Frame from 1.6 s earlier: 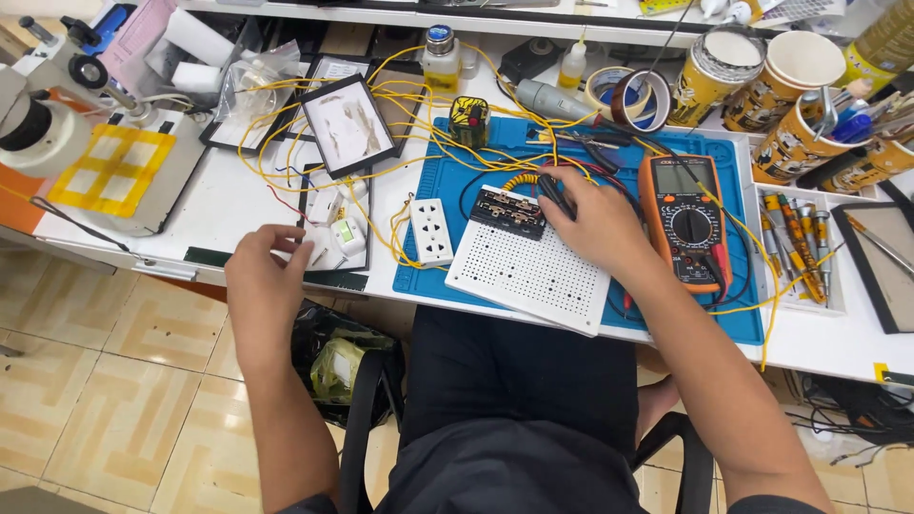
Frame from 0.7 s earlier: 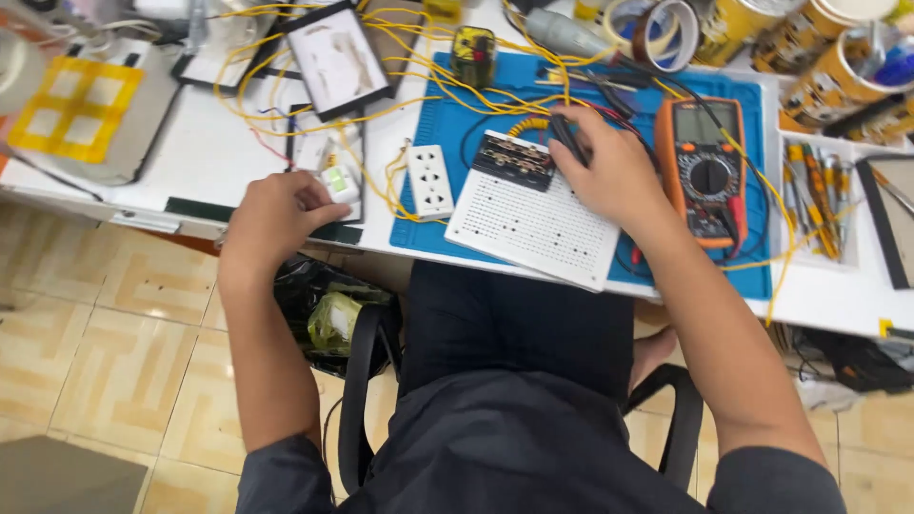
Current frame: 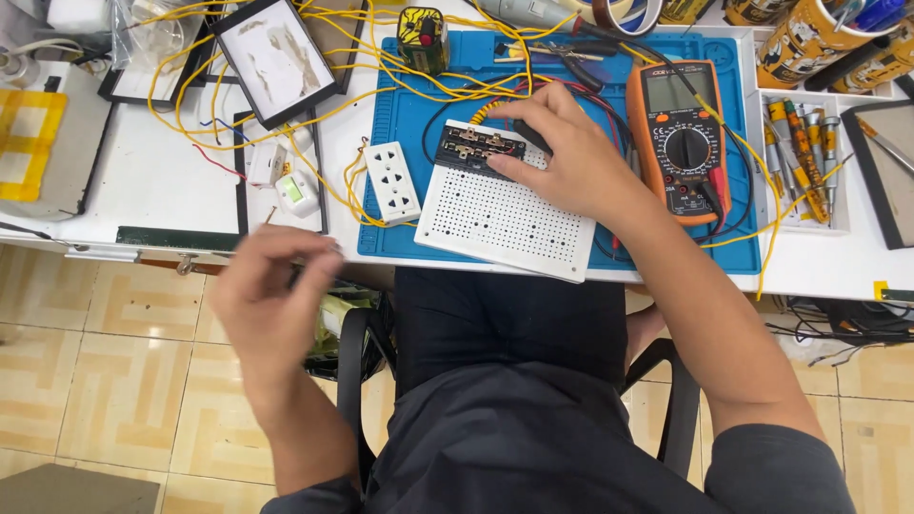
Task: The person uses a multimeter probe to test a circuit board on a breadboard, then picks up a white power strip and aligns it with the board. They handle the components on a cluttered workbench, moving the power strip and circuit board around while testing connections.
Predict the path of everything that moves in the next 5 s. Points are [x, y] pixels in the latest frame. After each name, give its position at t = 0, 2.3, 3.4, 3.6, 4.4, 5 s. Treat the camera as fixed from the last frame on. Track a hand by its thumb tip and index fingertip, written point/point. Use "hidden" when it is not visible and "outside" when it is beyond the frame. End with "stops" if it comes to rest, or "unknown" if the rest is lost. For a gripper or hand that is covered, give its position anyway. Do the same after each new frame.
white perforated board with black socket base: [508, 206] [508, 206] [508, 206] [508, 206] [511, 186] [523, 142]
black-handled screwdriver: [531, 136] [523, 139] [556, 119] [557, 117] [589, 82] [697, 56]
small metal screw: hidden hidden hidden [502, 130] [546, 73] [649, 28]
left hand: [337, 246]/[326, 243] [614, 513]/outside [514, 130]/[534, 77] [517, 139]/[528, 79] [471, 152]/[470, 101] [505, 111]/[513, 4]
right hand: [495, 161]/[492, 115] [494, 156]/[487, 122] [510, 129]/[521, 112] [514, 125]/[519, 109] [562, 71]/[554, 68] [667, 38]/[662, 26]

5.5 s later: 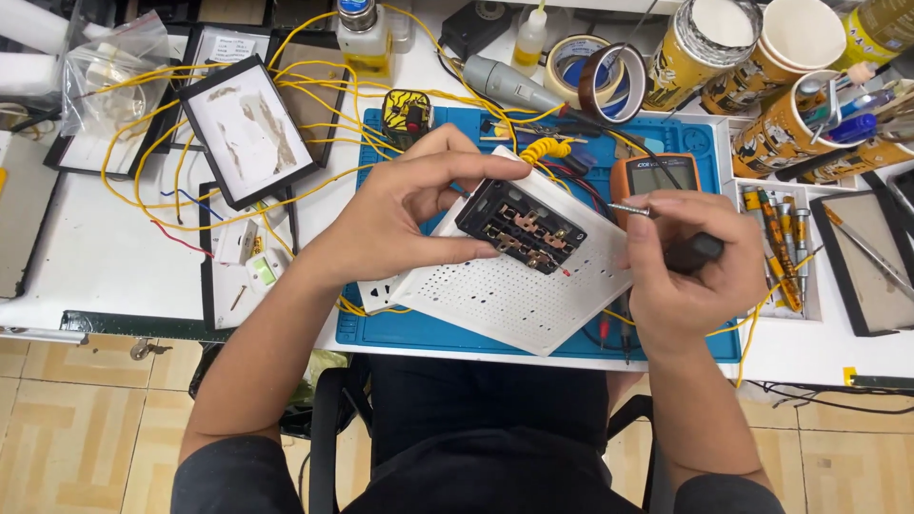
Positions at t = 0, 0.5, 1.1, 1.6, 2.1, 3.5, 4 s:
black-handled screwdriver: [691, 253] [674, 252] [654, 263] [650, 265] [674, 259] [626, 226] [607, 236]
small metal screw: [630, 210] [613, 213] [584, 231] [581, 232] [603, 225] [565, 204] [546, 219]
left hand: [494, 253]/[517, 169] [490, 244]/[511, 164] [469, 224]/[478, 166] [476, 229]/[493, 153] [475, 233]/[484, 171] [448, 225]/[461, 166] [460, 230]/[477, 173]
right hand: [643, 207]/[666, 207] [631, 207]/[639, 206] [587, 230]/[606, 227] [584, 232]/[602, 231] [608, 223]/[625, 224] [582, 197]/[585, 197] [555, 214]/[564, 212]

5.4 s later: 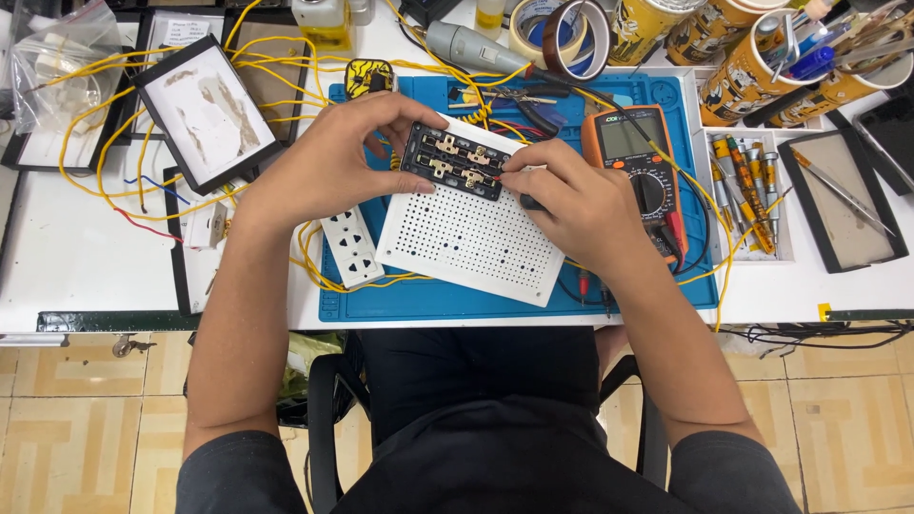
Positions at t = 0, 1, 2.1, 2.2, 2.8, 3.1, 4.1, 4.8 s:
white perforated board with black socket base: [477, 217] [473, 221] [478, 237] stops
white power socket cover: [351, 247] [351, 247] [351, 247] [351, 247] [351, 247] [351, 252] [479, 292] [516, 224]
black-handled screwdriver: [531, 200] [545, 191] [495, 410] [504, 395] [521, 401] [519, 398] [798, 182] [756, 200]
left hand: [431, 193]/[443, 131] [441, 181]/[442, 120] [232, 292]/[194, 264] [256, 289]/[217, 251] [255, 294]/[231, 256] [390, 322]/[351, 214] [529, 333]/[475, 290] [523, 315]/[472, 295]
right hand: [525, 178]/[510, 183] [506, 178]/[500, 173] [471, 423]/[456, 411] [483, 401]/[468, 387] [494, 373]/[474, 366] [495, 373]/[476, 360] [783, 192]/[788, 171] [517, 296]/[542, 216]

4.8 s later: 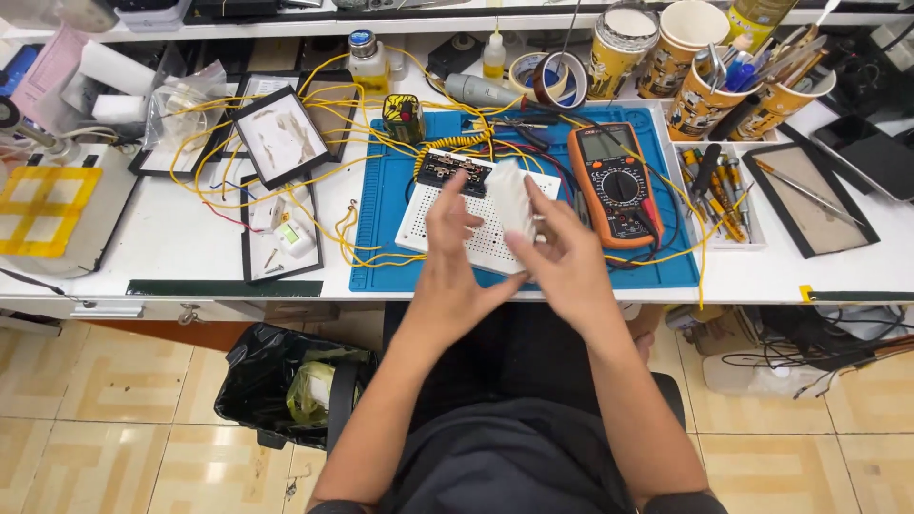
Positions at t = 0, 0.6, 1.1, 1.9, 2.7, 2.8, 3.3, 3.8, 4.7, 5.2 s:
white power socket cover: [510, 203] [504, 159] [513, 150] [603, 150] [587, 149] [586, 150] [577, 150] [466, 181] [459, 165] [440, 186]
left hand: [512, 261]/[460, 194] [430, 179]/[413, 167] [455, 205]/[404, 153] [433, 211]/[407, 160] [377, 188]/[402, 161] [376, 188]/[402, 161] [373, 185]/[402, 158] [340, 197]/[405, 157] stops
right hand: [506, 240]/[523, 178] [517, 173]/[518, 141] [519, 176]/[544, 134] [583, 194]/[619, 148] [571, 193]/[603, 146] [568, 192]/[602, 145] [558, 189]/[594, 143] [472, 206]/[475, 168] [462, 196]/[467, 152] [444, 209]/[437, 175]

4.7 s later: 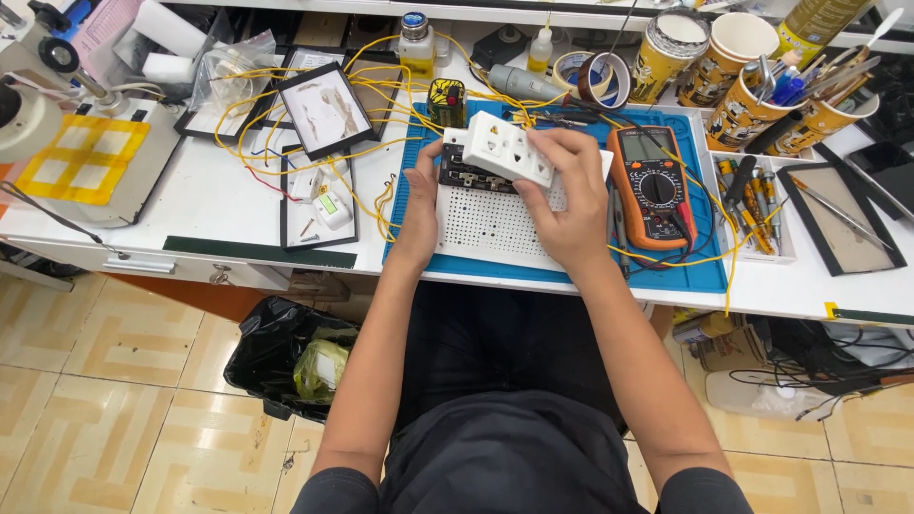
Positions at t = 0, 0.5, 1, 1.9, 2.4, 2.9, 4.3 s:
white perforated board with black socket base: [511, 204] [512, 206] [514, 205] [513, 223] [510, 229] [514, 214] [517, 212]
white power socket cover: [508, 150] [483, 171] [483, 171] [469, 230] [468, 235] [481, 192] [571, 199]
left hand: [398, 169]/[454, 136] [399, 171]/[456, 136] [454, 174]/[454, 143] [460, 237]/[438, 182] [457, 241]/[441, 196] [481, 186]/[461, 166] [481, 218]/[450, 174]
right hand: [517, 176]/[529, 133] [493, 190]/[493, 154] [498, 191]/[494, 149] [506, 244]/[523, 187] [503, 245]/[523, 193] [499, 219]/[512, 150] [560, 219]/[583, 181]

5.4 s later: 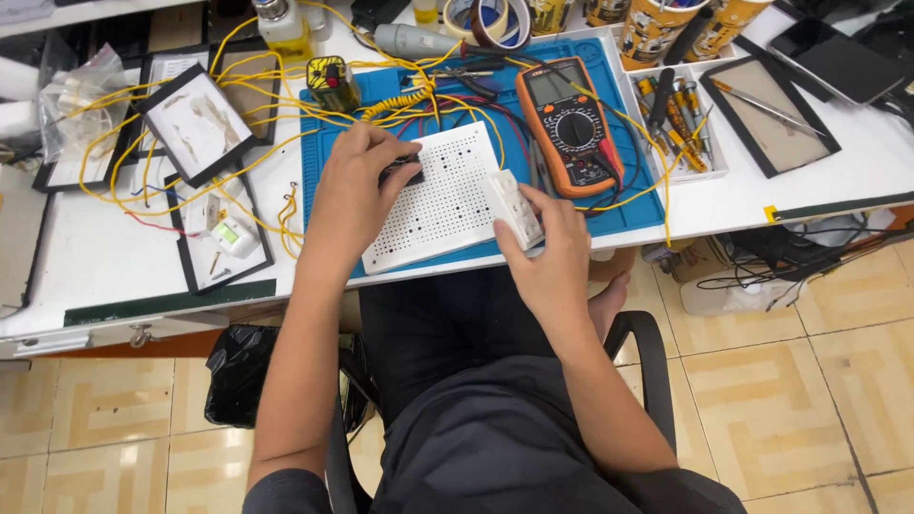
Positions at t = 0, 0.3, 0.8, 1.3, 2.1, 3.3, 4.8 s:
white perforated board with black socket base: [431, 197] [429, 199] [417, 188] [412, 156] [413, 101] [418, 112] [401, 112]
white power socket cover: [514, 210] [515, 205] [469, 141] [459, 153] [496, 156] [490, 160] [489, 158]
left hand: [415, 164]/[417, 144] [411, 165]/[417, 158] [400, 149]/[415, 131] [392, 135]/[398, 119] [377, 110]/[385, 117] [390, 113]/[401, 115] [386, 118]/[388, 113]
right hand: [500, 224]/[527, 188] [500, 221]/[523, 186] [465, 164]/[471, 125] [459, 173]/[460, 133] [490, 174]/[507, 136] [485, 179]/[501, 142] [481, 177]/[500, 142]

